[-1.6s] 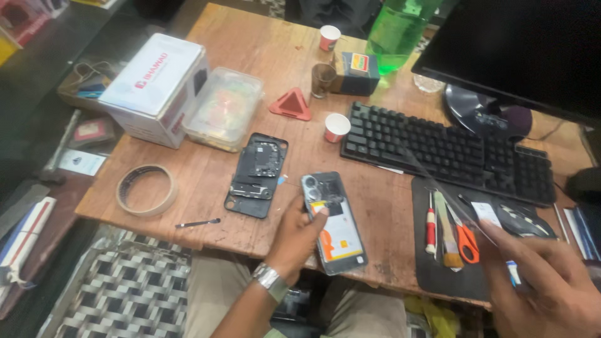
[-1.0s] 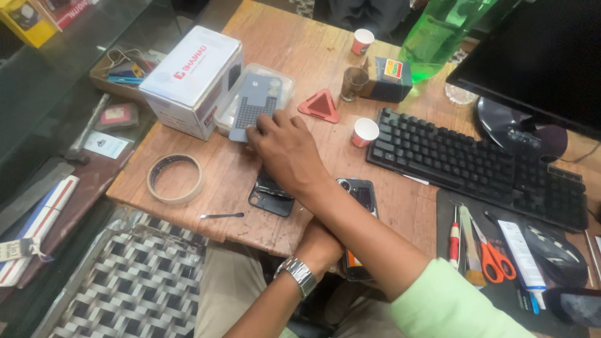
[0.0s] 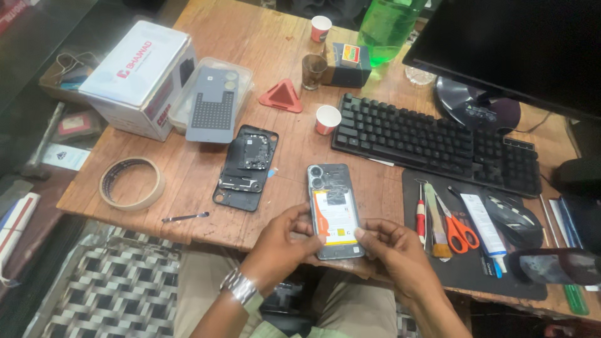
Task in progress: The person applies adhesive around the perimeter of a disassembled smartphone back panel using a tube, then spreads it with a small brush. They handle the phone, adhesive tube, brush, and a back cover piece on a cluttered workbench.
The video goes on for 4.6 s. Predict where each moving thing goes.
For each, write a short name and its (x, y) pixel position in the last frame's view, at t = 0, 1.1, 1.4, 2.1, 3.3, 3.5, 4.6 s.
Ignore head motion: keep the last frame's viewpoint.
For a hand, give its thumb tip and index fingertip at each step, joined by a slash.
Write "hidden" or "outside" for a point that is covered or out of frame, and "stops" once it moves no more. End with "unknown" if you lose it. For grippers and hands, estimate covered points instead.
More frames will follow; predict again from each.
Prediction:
blue and white adhesive tube: (484, 225) (484, 225) (484, 225) (488, 217) (407, 274) (352, 265) (346, 248)
left hand: (322, 240)/(313, 208) (314, 245)/(307, 240) (312, 246)/(307, 240) (297, 255)/(295, 261) (406, 301)/(400, 238) (373, 275)/(364, 234) (302, 219)/(307, 215)
right hand: (357, 234)/(355, 230) (350, 240)/(353, 235) (348, 241)/(353, 235) (485, 251)/(504, 231) (399, 291)/(416, 252) (382, 291)/(402, 238) (358, 269)/(359, 246)

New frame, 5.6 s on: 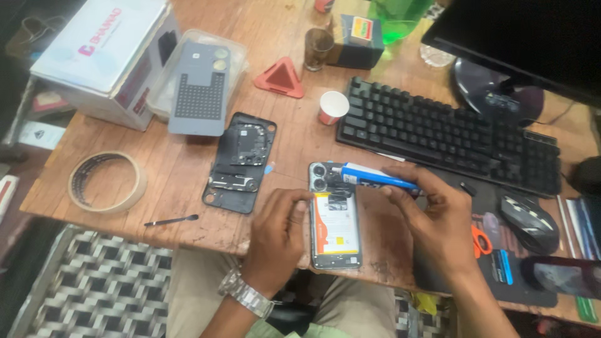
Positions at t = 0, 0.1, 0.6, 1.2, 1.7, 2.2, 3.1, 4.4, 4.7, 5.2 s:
blue and white adhesive tube: (377, 177) (370, 170) (353, 164) (349, 162) (350, 162) (350, 162) (352, 162) (356, 161) stops
left hand: (301, 203)/(307, 194) (301, 207)/(311, 194) (303, 210)/(312, 195) (301, 214)/(313, 195) stops
right hand: (386, 191)/(389, 170) (378, 183)/(382, 165) (362, 172)/(365, 156) (362, 169)/(362, 155) (363, 170)/(362, 155) (365, 168)/(362, 154) (365, 165)/(363, 153) (368, 166)/(367, 153) stops

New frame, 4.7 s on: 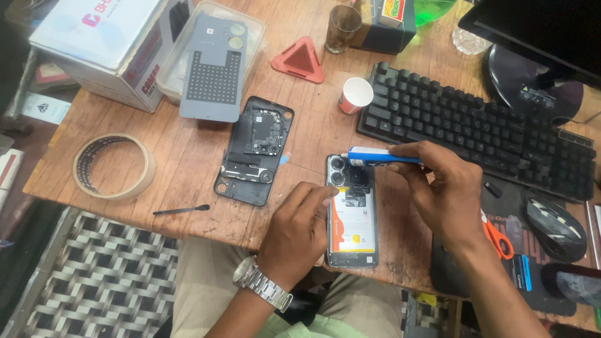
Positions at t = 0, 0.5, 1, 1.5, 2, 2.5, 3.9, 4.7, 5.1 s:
blue and white adhesive tube: (382, 157) (385, 158) (387, 159) (389, 158) (392, 158) (397, 157) (414, 158) (420, 160) (420, 162)
right hand: (397, 163)/(396, 149) (399, 165)/(399, 152) (402, 165)/(400, 151) (404, 164)/(403, 151) (408, 164)/(406, 150) (412, 162)/(413, 150) (425, 165)/(428, 150) (437, 168)/(437, 154) (434, 171)/(436, 156)

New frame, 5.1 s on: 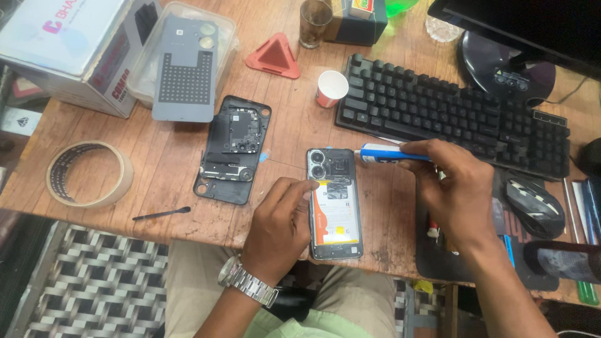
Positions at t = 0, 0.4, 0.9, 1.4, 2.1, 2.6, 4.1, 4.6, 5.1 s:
blue and white adhesive tube: (393, 154) (393, 155) (392, 157) (391, 160) (390, 159) (387, 156) (378, 156) (354, 154) (355, 155)
right hand: (408, 163)/(408, 148) (406, 164)/(409, 149) (402, 165)/(406, 154) (404, 168)/(401, 156) (404, 168)/(403, 157) (403, 163)/(398, 153) (392, 163)/(390, 152) (367, 162)/(366, 152) (360, 167)/(367, 150)

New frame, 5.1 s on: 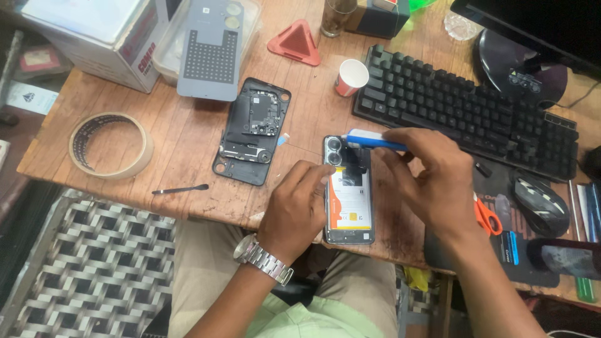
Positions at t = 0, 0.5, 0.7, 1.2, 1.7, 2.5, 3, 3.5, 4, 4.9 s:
blue and white adhesive tube: (377, 141) (374, 139) (366, 139) (362, 142) (362, 144) (362, 144) (361, 146) (360, 144) (362, 142) (361, 154)
left hand: (318, 186)/(330, 169) (319, 186)/(330, 170) (318, 187)/(330, 170) (316, 187)/(329, 171) (310, 186)/(322, 162) (303, 185)/(316, 172) (302, 183)/(314, 173) (302, 184)/(314, 173) (302, 184)/(313, 172) (303, 185)/(313, 177)
right hand: (382, 153)/(390, 137) (378, 147)/(385, 131) (371, 149)/(375, 135) (374, 150)/(371, 138) (374, 151)/(372, 138) (375, 150)/(373, 138) (374, 152)/(372, 140) (377, 149)/(370, 137) (375, 145)/(371, 135) (379, 160)/(373, 147)

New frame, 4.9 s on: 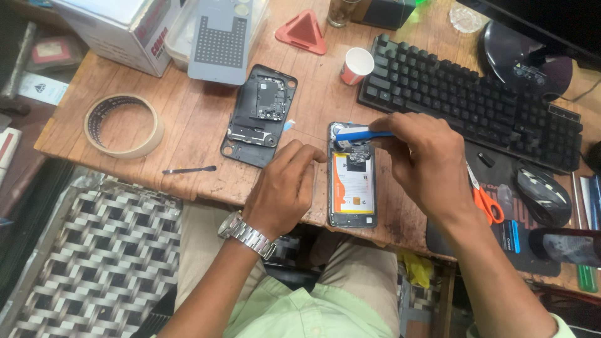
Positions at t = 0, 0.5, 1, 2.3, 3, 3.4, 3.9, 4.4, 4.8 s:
blue and white adhesive tube: (366, 134) (366, 134) (366, 136) (367, 136) (367, 141) (369, 156) (369, 157) (369, 147) (368, 149)
left hand: (308, 166)/(319, 158) (307, 167)/(319, 156) (306, 167)/(320, 157) (311, 165)/(323, 150) stops
right hand: (383, 140)/(378, 127) (386, 140)/(380, 128) (386, 140)/(379, 128) (387, 140)/(379, 129) (387, 145)/(380, 133) (389, 160)/(381, 148) (391, 162)/(383, 150) (391, 151)/(383, 138) (389, 154)/(382, 140)

